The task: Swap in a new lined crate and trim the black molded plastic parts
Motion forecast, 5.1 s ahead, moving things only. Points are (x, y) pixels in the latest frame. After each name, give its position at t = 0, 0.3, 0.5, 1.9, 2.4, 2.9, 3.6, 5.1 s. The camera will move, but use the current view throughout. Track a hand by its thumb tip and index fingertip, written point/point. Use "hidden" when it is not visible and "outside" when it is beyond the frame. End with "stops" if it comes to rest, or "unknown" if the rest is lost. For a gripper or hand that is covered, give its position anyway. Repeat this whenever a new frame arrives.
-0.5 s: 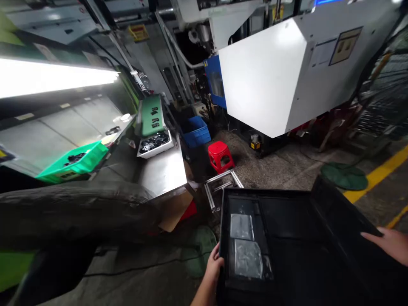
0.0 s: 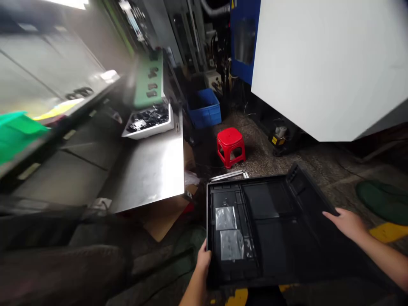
black folding plastic crate: (268, 229) (247, 205) (242, 195) (238, 182) (239, 179) (237, 185) (233, 191) (232, 178)
left hand: (212, 255)/(210, 237) (204, 227)/(202, 220) (205, 213)/(201, 214) (195, 214)/(188, 212) (210, 214)/(209, 205) (213, 209)/(210, 197) (229, 244)/(233, 237) (227, 242)/(236, 239)

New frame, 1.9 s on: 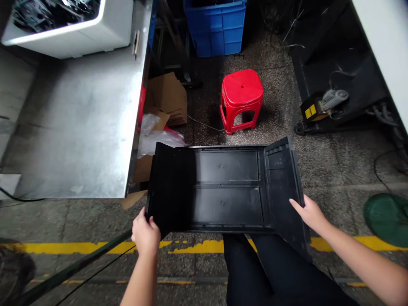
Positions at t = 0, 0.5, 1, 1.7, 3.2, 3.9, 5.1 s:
black folding plastic crate: (224, 191) (227, 190) (225, 189) (219, 187) stops
left hand: (152, 215)/(144, 208) (172, 220)/(174, 206) (179, 214)/(178, 196) (197, 235)/(204, 228) (185, 261)/(200, 256) (186, 259)/(198, 253) (223, 215)/(224, 211)
right hand: (292, 200)/(291, 195) (290, 200)/(290, 185) (262, 167)/(262, 164) (247, 150)/(248, 145) (264, 132)/(265, 130) (257, 173)/(255, 169) (262, 214)/(264, 211)

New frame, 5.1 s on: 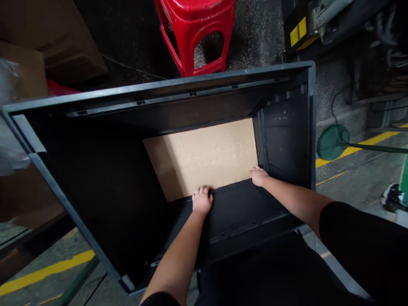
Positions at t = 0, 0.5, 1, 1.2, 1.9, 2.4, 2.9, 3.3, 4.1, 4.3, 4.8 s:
brown cardboard liner sheet: (204, 157) (204, 157) (204, 157) (205, 164) (206, 163) (207, 163) (209, 161) (208, 164) (206, 168) (204, 176) (183, 266)
left hand: (211, 195)/(210, 189) (217, 198)/(213, 193) (219, 204)/(217, 201) (217, 204)/(216, 199) (222, 205)/(221, 200) (223, 206)/(222, 201) (185, 200)/(170, 201) (179, 192)/(163, 195) (171, 200)/(167, 198) (168, 214)/(166, 211) outside/(179, 297)
right hand: (249, 180)/(250, 176) (250, 184)/(250, 179) (252, 182)/(254, 178) (251, 173)/(256, 166) (250, 168)/(257, 160) (248, 174)/(256, 160) (251, 170)/(257, 160) (257, 170)/(259, 161) (256, 170)/(257, 162) (249, 172)/(251, 158) (246, 204)/(225, 191)

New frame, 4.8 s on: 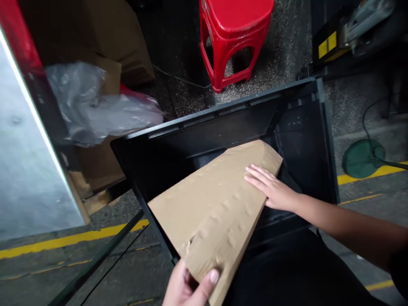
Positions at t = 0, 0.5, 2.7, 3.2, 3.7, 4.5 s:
black folding plastic crate: (233, 162) (233, 162) (240, 169) (243, 165) (233, 169) (220, 175)
brown cardboard liner sheet: (217, 212) (133, 226) hidden hidden (86, 120) (97, 131)
left hand: (208, 274)/(202, 253) outside/(142, 271) unknown
right hand: (262, 196)/(244, 179) (256, 257)/(242, 237) (220, 208)/(217, 210) (220, 201)/(218, 202) (238, 190)/(236, 191) (257, 119)/(255, 96)

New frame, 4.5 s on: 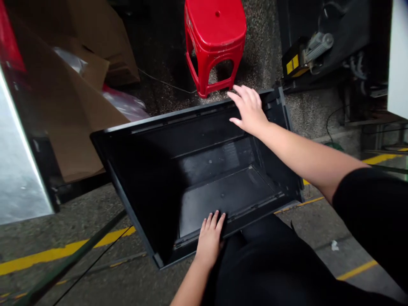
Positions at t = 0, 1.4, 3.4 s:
left hand: (219, 239)/(225, 215) (218, 247)/(230, 231) unknown
right hand: (234, 119)/(231, 100) (191, 221)/(188, 219) unknown

